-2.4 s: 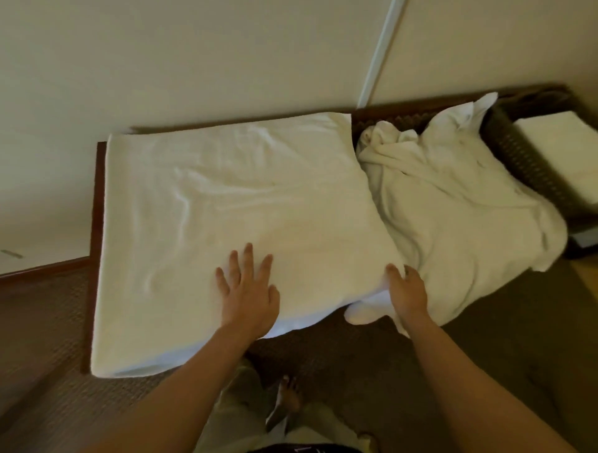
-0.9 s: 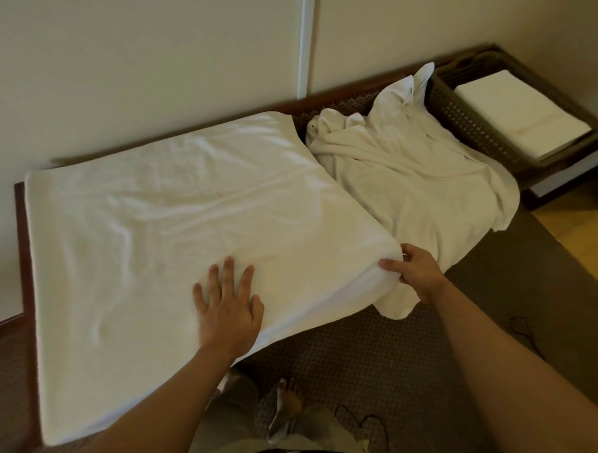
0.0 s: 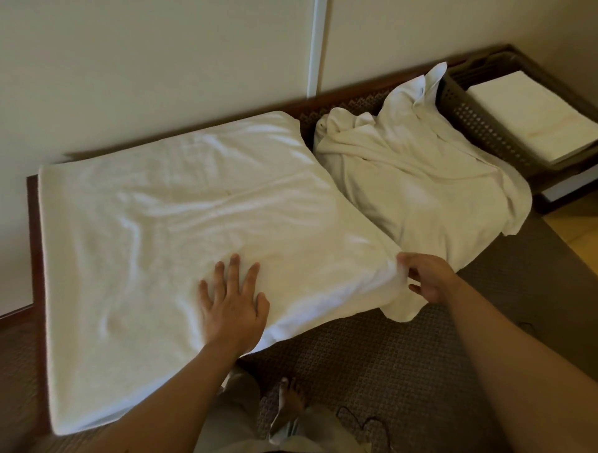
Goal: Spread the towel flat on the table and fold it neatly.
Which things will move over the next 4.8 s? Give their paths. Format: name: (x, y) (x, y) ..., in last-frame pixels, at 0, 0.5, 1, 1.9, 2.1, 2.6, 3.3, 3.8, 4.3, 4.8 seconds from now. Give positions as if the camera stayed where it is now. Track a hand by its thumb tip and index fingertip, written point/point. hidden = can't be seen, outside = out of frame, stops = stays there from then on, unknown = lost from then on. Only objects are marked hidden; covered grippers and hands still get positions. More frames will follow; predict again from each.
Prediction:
white towel: (206, 243) (205, 242) (209, 241) (217, 239) (217, 239) (217, 239) (217, 239) (217, 239) (201, 236) (197, 215)
left hand: (260, 294)/(252, 265) (255, 294)/(251, 266) (248, 325)/(245, 323) (142, 343)/(108, 325) (230, 314)/(218, 284) (173, 292)/(148, 270) (176, 199)/(163, 180) (70, 181)/(40, 175) (221, 139)/(219, 130) (231, 130)/(221, 119)
right hand: (396, 257)/(396, 258) (392, 264)/(388, 265) (393, 240)/(397, 250) (342, 262)/(358, 243) (244, 307)/(245, 273) (248, 274)/(255, 243) (198, 192)/(202, 169) (207, 156)/(214, 140) (292, 117)/(289, 128) (298, 96)/(297, 103)

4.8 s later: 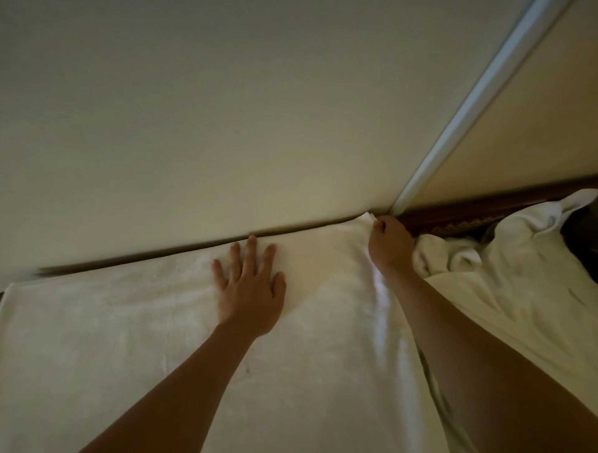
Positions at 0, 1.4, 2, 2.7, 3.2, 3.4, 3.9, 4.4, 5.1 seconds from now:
white towel: (210, 360) (243, 386) (243, 386) (224, 434) outside outside outside (294, 392) (278, 368)
left hand: (280, 272)/(269, 241) (181, 290)/(170, 258) (35, 338)/(35, 304) outside outside outside outside (327, 297)/(323, 259) (170, 271)/(167, 261)
right hand: (381, 222)/(376, 224) (330, 241)/(342, 220) (111, 402)/(157, 352) outside outside outside outside (350, 422)/(347, 423) (322, 242)/(330, 259)

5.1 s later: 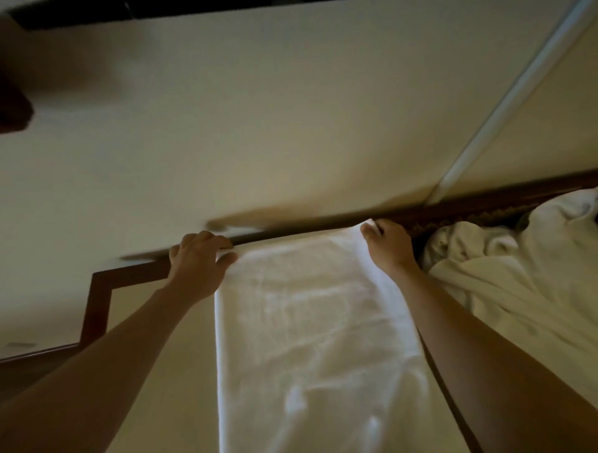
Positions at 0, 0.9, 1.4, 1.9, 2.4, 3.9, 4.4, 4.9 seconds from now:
white towel: (318, 350) (318, 363) (318, 363) (318, 363) (321, 352) (324, 371) (328, 387) (325, 395)
left hand: (234, 253)/(229, 245) (282, 294)/(275, 266) (281, 310)/(269, 276) (229, 344)/(221, 320) outside outside outside outside
right hand: (366, 227)/(375, 241) (302, 274)/(305, 243) (314, 283)/(317, 250) (373, 289)/(386, 265) outside outside outside outside

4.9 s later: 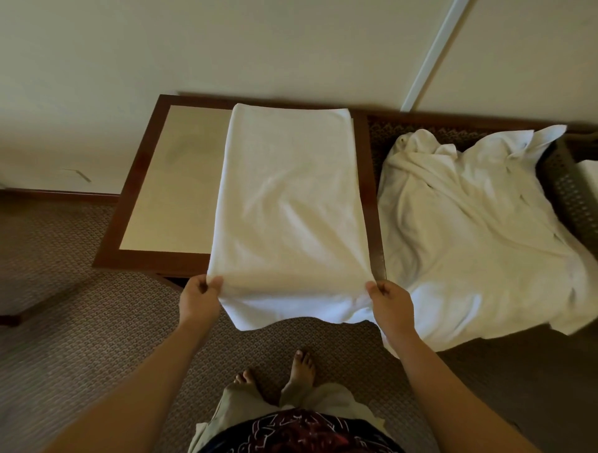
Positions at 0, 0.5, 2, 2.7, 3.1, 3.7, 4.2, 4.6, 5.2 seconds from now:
white towel: (292, 215) (292, 209) (292, 208) (291, 204) (291, 199) (291, 199) (291, 206) (287, 216) (287, 212)
left hand: (217, 275)/(215, 278) (208, 282)/(201, 273) (224, 211)/(222, 227) (223, 207)/(217, 218) (291, 224)/(288, 204) (266, 267)/(258, 239) (232, 263)/(218, 278) (228, 264)/(200, 248) (276, 257)/(271, 231)
right hand: (369, 282)/(367, 297) (362, 287)/(361, 297) (357, 215)/(361, 230) (358, 215)/(362, 224) (303, 231)/(308, 208) (330, 270)/(335, 246) (348, 273)/(368, 258) (346, 273)/(367, 260) (295, 271)/(299, 244)

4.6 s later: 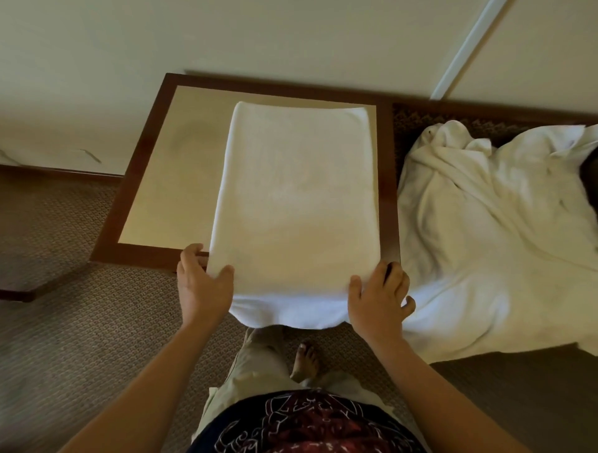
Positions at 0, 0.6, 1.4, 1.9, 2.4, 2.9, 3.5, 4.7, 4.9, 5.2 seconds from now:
white towel: (297, 213) (297, 208) (297, 208) (297, 208) (297, 208) (291, 179) (285, 193) (280, 194) (281, 195) (281, 202)
left hand: (231, 267)/(202, 247) (283, 262)/(279, 232) (271, 225)/(254, 199) (277, 177)/(264, 154) (272, 126)/(257, 106) (269, 89)/(256, 79) (236, 51)/(239, 59) (178, 284)/(182, 276) (182, 276)/(193, 275) (184, 275)/(196, 277)
right hand: (359, 282)/(383, 268) (303, 277)/(309, 247) (338, 240)/(354, 214) (328, 186)/(343, 163) (345, 133)/(360, 115) (338, 95)/(350, 89) (364, 72)/(368, 84) (351, 299)/(354, 294) (347, 291)/(351, 294) (349, 296)/(350, 296)

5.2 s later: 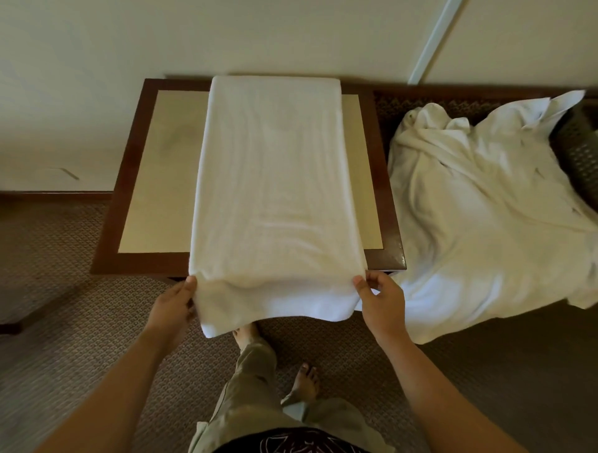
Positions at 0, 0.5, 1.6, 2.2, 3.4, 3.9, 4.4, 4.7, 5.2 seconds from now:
white towel: (276, 196) (279, 190) (278, 201) (277, 215) (270, 197) (277, 160) (277, 158) (275, 152) (279, 179)
left hand: (190, 277)/(202, 279) (193, 275)/(198, 281) (208, 317)/(199, 304) (175, 337)/(194, 328) (161, 243)/(173, 249) (202, 140)/(203, 146) (203, 141)/(202, 148) (201, 168)/(196, 167) (193, 224)/(186, 220)
right hand: (357, 277)/(357, 278) (364, 274)/(364, 278) (354, 310)/(362, 296) (377, 344)/(358, 317) (363, 258)/(369, 276) (348, 148)/(350, 162) (336, 145)/(350, 142) (341, 178)/(363, 182) (349, 231)/(368, 223)

